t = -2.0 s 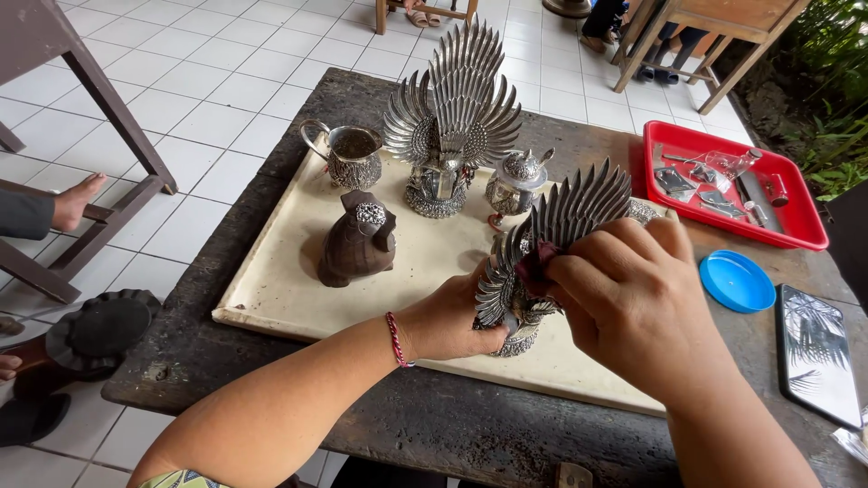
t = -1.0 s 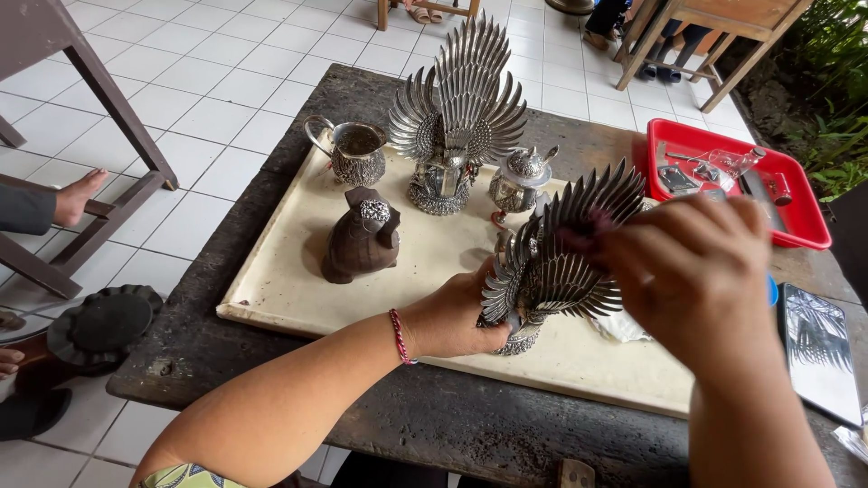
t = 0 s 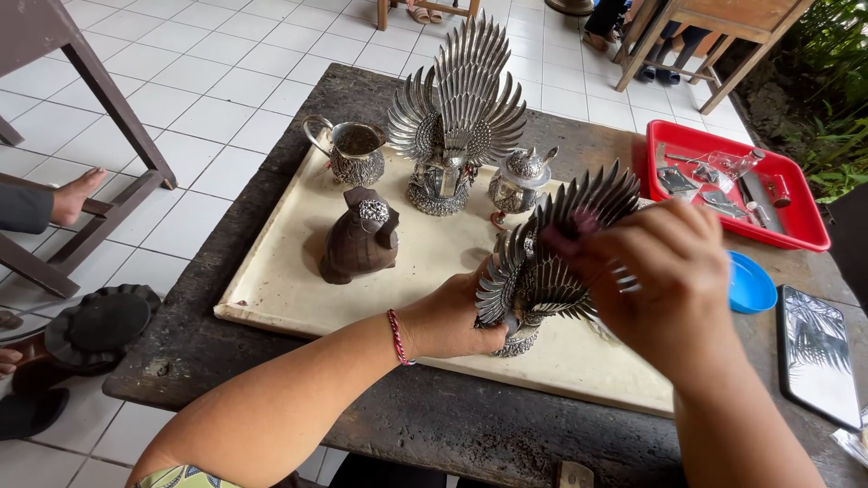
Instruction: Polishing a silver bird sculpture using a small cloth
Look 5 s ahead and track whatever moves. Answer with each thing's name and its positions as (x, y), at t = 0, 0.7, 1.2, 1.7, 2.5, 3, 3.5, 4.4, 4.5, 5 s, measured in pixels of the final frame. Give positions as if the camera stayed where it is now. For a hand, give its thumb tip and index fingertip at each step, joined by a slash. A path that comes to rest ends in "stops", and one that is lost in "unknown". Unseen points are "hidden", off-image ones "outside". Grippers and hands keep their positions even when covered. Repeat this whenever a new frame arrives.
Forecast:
small maroon polishing cloth: (570, 233) (610, 250) (558, 276) (536, 287) (529, 289) (569, 258) (608, 239) (567, 268) (534, 281) (571, 257)
right hand: (561, 249)/(588, 250) (595, 262)/(622, 263) (573, 282)/(583, 292) (546, 291)/(553, 298) (541, 283)/(562, 314) (603, 253)/(617, 284) (616, 244)/(627, 258) (593, 267)/(606, 296) (557, 284)/(561, 303) (599, 260)/(617, 285)

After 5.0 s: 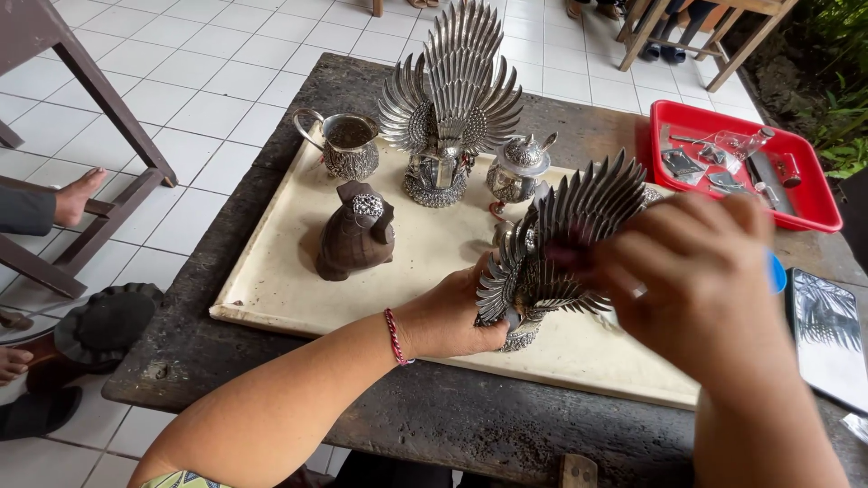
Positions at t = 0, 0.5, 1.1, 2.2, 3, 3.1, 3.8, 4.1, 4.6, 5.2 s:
small maroon polishing cloth: (571, 249) (601, 239) (540, 273) (634, 222) (633, 244) (664, 251) (539, 307) (550, 296) (545, 303) (561, 291)
left hand: (508, 318)/(515, 295) (509, 319)/(523, 284) (507, 327)/(521, 287) (507, 322)/(522, 296) (512, 325)/(519, 259) (519, 324)/(530, 277) (519, 300)/(511, 231) (529, 311)/(512, 232) (521, 309)/(513, 240) (521, 311)/(514, 241)
right hand: (600, 252)/(620, 278) (621, 237)/(624, 248) (567, 279)/(572, 304) (634, 207)/(657, 248) (631, 239)/(652, 244) (650, 244)/(680, 264) (535, 315)/(545, 320) (550, 298)/(560, 305) (532, 302)/(548, 315) (552, 288)/(566, 299)

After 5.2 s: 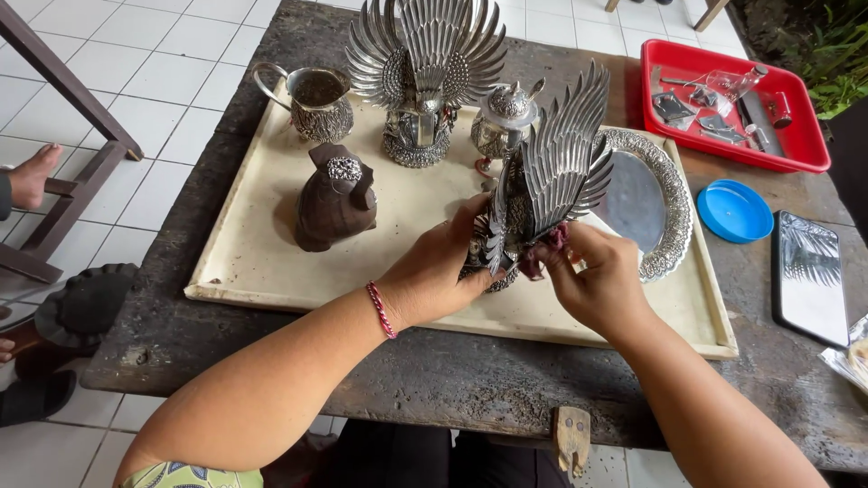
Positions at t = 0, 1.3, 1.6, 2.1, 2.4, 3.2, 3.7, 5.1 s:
small maroon polishing cloth: (547, 248) (514, 283) (524, 269) (524, 270) (528, 265) (546, 252) (525, 269) (534, 263)
left hand: (507, 271)/(497, 199) (502, 273)/(494, 199) (505, 275)/(499, 198) (504, 278)/(495, 198) (505, 279)/(494, 200) (508, 280)/(495, 199) (505, 280)/(497, 196) (482, 290)/(497, 231)
right hand: (538, 245)/(552, 256) (522, 280)/(528, 290) (519, 270)/(528, 277) (523, 268)/(525, 276) (535, 261)/(541, 270) (551, 256)/(557, 264) (517, 270)/(524, 273) (520, 271)/(531, 270)

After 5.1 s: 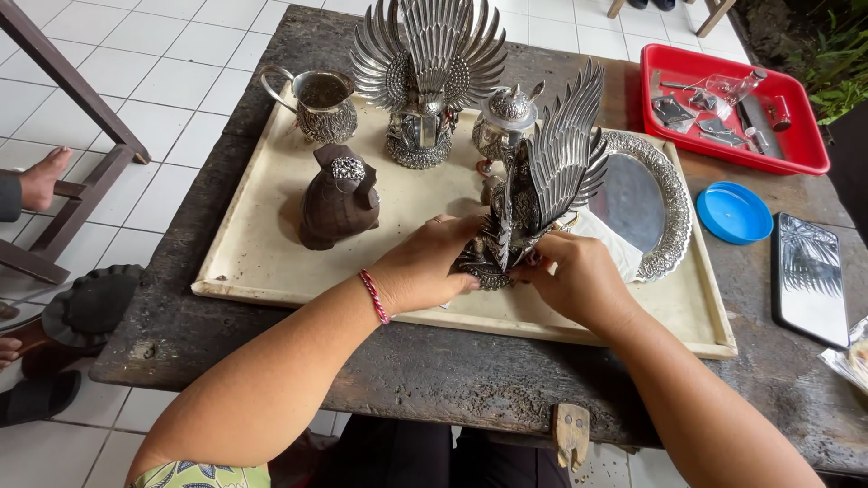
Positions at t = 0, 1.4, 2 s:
silver winged bird sculpture: (528, 194) (521, 197) (484, 156)
left hand: (482, 285)/(496, 227) (499, 247)/(482, 245) (459, 215)/(443, 205)

